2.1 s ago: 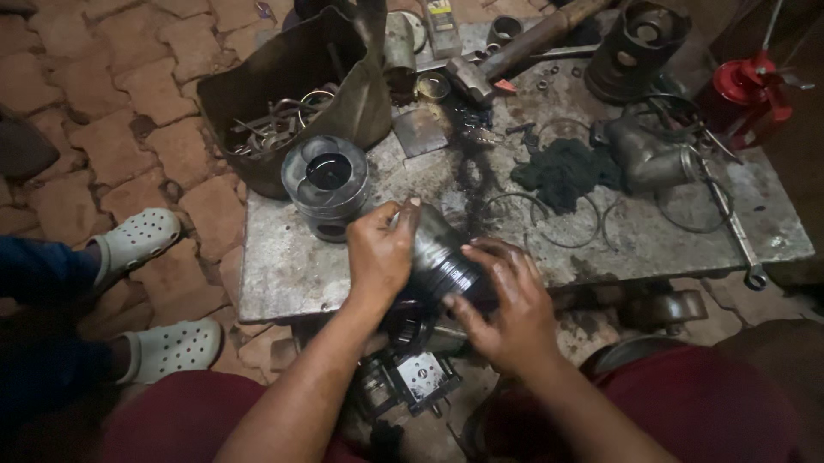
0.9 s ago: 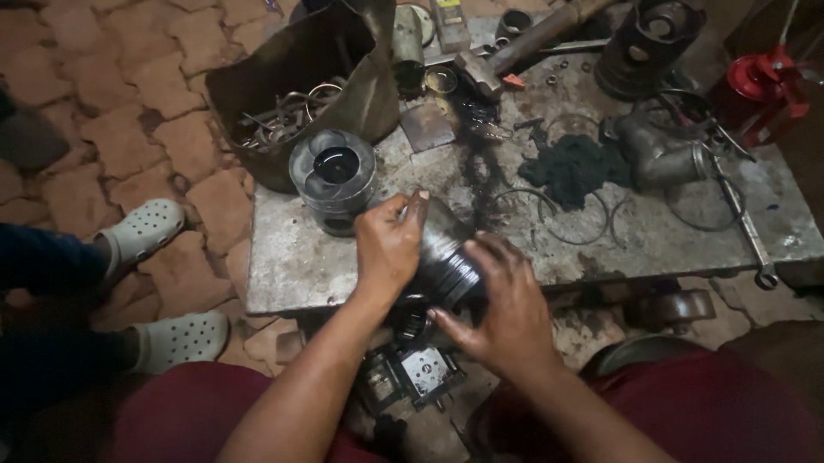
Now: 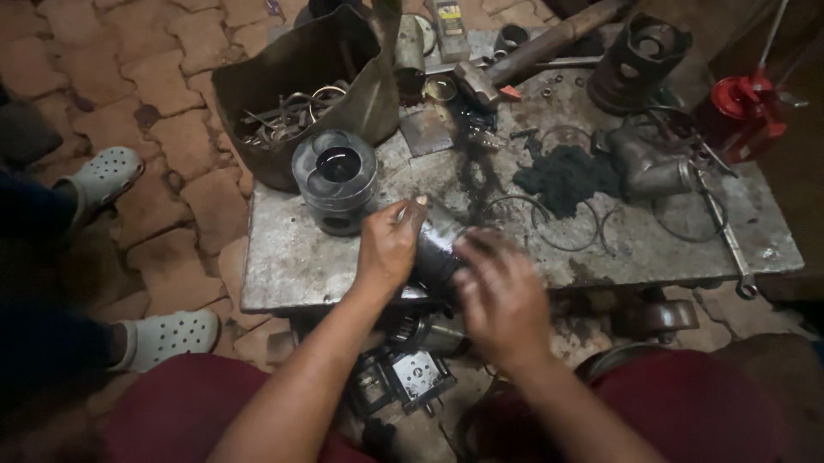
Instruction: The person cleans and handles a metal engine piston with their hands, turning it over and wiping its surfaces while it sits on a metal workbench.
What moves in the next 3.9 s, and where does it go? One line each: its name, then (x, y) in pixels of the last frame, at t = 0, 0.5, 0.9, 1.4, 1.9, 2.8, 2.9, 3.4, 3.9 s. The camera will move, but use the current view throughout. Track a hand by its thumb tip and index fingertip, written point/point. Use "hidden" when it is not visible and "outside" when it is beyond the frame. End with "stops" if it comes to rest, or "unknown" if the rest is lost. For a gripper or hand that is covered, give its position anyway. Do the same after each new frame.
left hand: (421, 202)/(417, 228) (422, 204)/(419, 224) (424, 207)/(421, 216) (414, 200)/(416, 226) (405, 199)/(409, 231) (404, 197)/(410, 230) (405, 200)/(416, 222) (418, 208)/(426, 228) (415, 202)/(415, 232)
right hand: (467, 273)/(467, 242) (470, 258)/(461, 244) (477, 254)/(472, 230) (462, 247)/(458, 236) (449, 252)/(440, 235) (454, 255)/(443, 231) (447, 248)/(438, 224) (457, 273)/(447, 243) (450, 281)/(443, 254)

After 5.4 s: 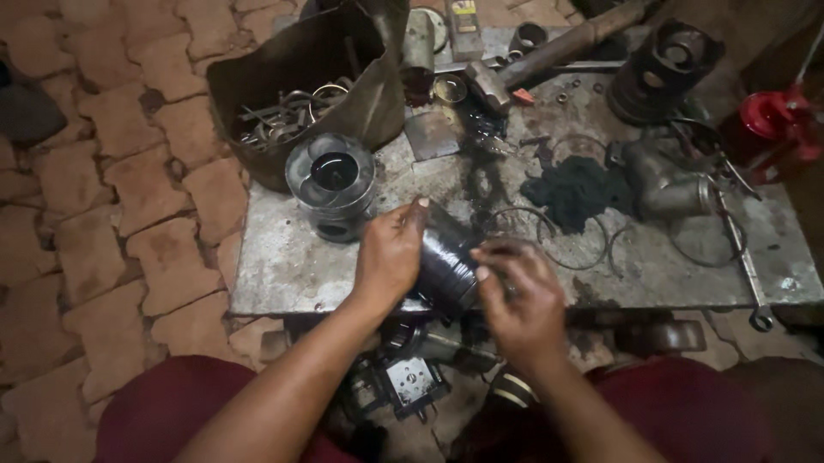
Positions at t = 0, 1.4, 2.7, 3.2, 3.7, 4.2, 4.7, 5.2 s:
left hand: (423, 200)/(428, 218) (435, 215)/(413, 226) (441, 215)/(420, 226) (443, 216)/(421, 225) (442, 214)/(422, 220) stops
right hand: (484, 266)/(480, 253) (487, 279)/(480, 271) (479, 276)/(474, 266) (441, 330)/(441, 315) (469, 287)/(468, 279) (436, 325)/(442, 321) (482, 284)/(479, 270) (476, 298)/(471, 277)

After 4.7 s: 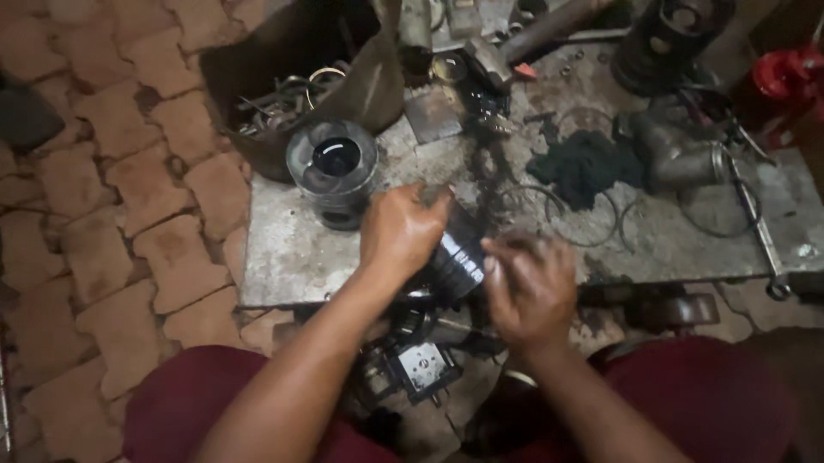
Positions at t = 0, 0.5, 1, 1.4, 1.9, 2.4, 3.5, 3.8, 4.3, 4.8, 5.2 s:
right hand: (490, 262)/(486, 248) (484, 276)/(479, 256) (474, 281)/(478, 253) (473, 281)/(478, 253) (474, 282)/(478, 254) (471, 281)/(475, 253) (472, 281)/(476, 252) (472, 281)/(475, 254) (477, 285)/(480, 256) (476, 269)/(475, 259) (443, 296)/(442, 283)

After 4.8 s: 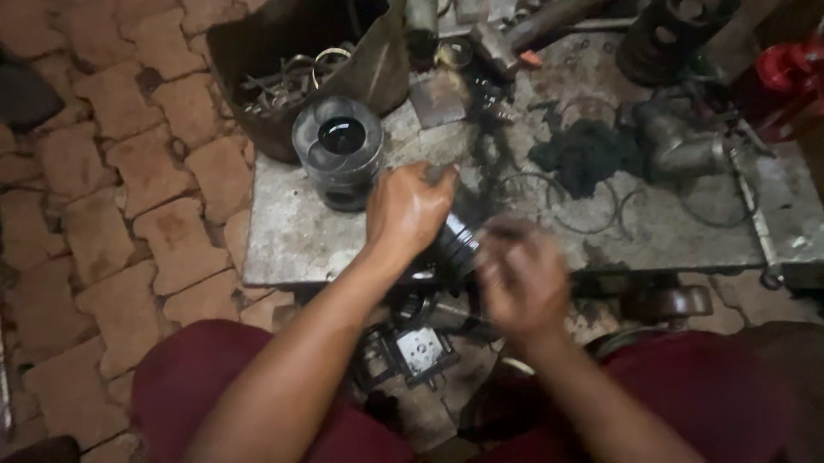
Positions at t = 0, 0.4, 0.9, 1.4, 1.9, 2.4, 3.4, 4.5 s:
dark oily metal piston: (456, 235) (455, 232) (454, 235) (448, 236) (431, 234) (435, 234) (441, 237) (427, 237)
left hand: (453, 169)/(431, 186) (450, 172)/(430, 187) (448, 175)/(426, 181) (438, 174)/(435, 193) (415, 150)/(418, 201) (408, 154)/(424, 187) (411, 177)/(415, 196) (404, 176)/(409, 213)
right hand: (479, 254)/(479, 244) (446, 280)/(446, 267) (485, 245)/(492, 228) (461, 244)/(457, 222) (434, 245)/(432, 225) (449, 237)/(445, 213) (460, 237)/(459, 218) (451, 235)/(449, 214)

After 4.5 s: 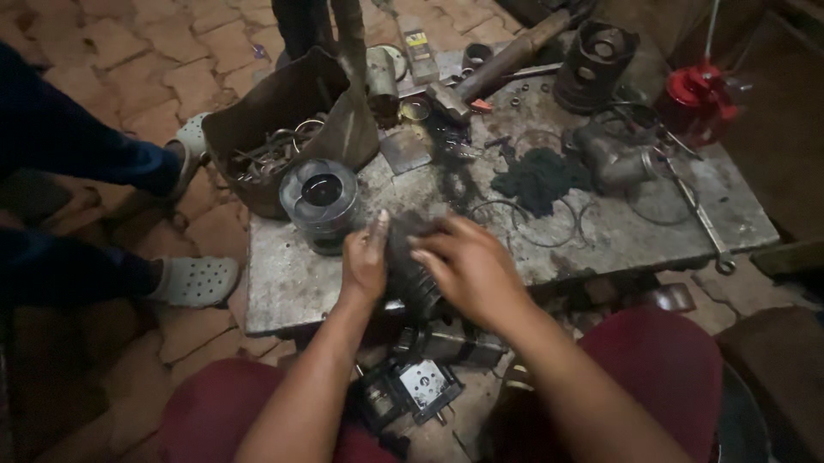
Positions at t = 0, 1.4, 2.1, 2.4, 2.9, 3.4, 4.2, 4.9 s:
left hand: (383, 214)/(393, 247) (390, 214)/(392, 225) (399, 217)/(393, 242) (385, 221)/(391, 230) (379, 227)/(387, 240) (381, 226)/(385, 244) (416, 222)/(397, 244) (396, 224)/(387, 246)
right hand: (424, 254)/(421, 237) (417, 287)/(408, 262) (439, 292)/(434, 274) (436, 282)/(434, 266) (436, 256)/(430, 241) (426, 251)/(422, 235) (434, 301)/(434, 286) (424, 292)/(423, 281)

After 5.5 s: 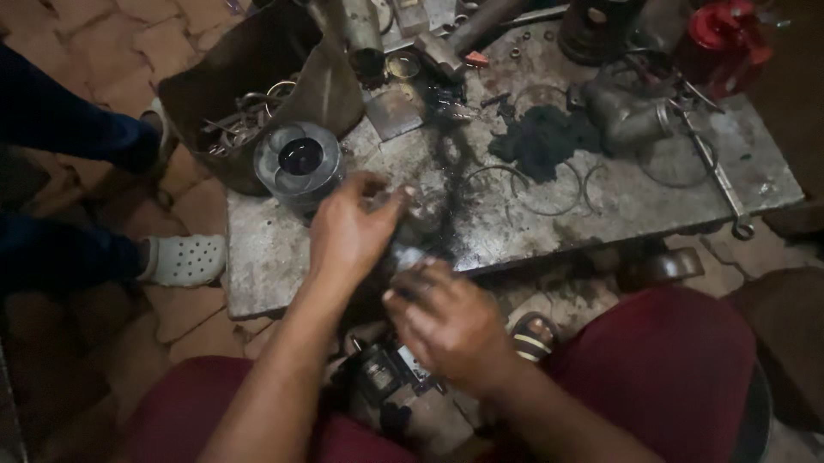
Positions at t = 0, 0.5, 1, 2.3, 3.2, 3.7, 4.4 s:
left hand: (401, 194)/(377, 185) (396, 203)/(391, 200) (390, 203)/(390, 201) (386, 202)/(386, 200) (384, 198)/(378, 211) (378, 197)/(376, 220) (377, 194)/(375, 220)
right hand: (401, 324)/(395, 301) (420, 296)/(451, 234) (412, 313)/(444, 241) (403, 307)/(422, 242) (402, 313)/(431, 242) (409, 287)/(425, 241) (403, 299)/(428, 238)

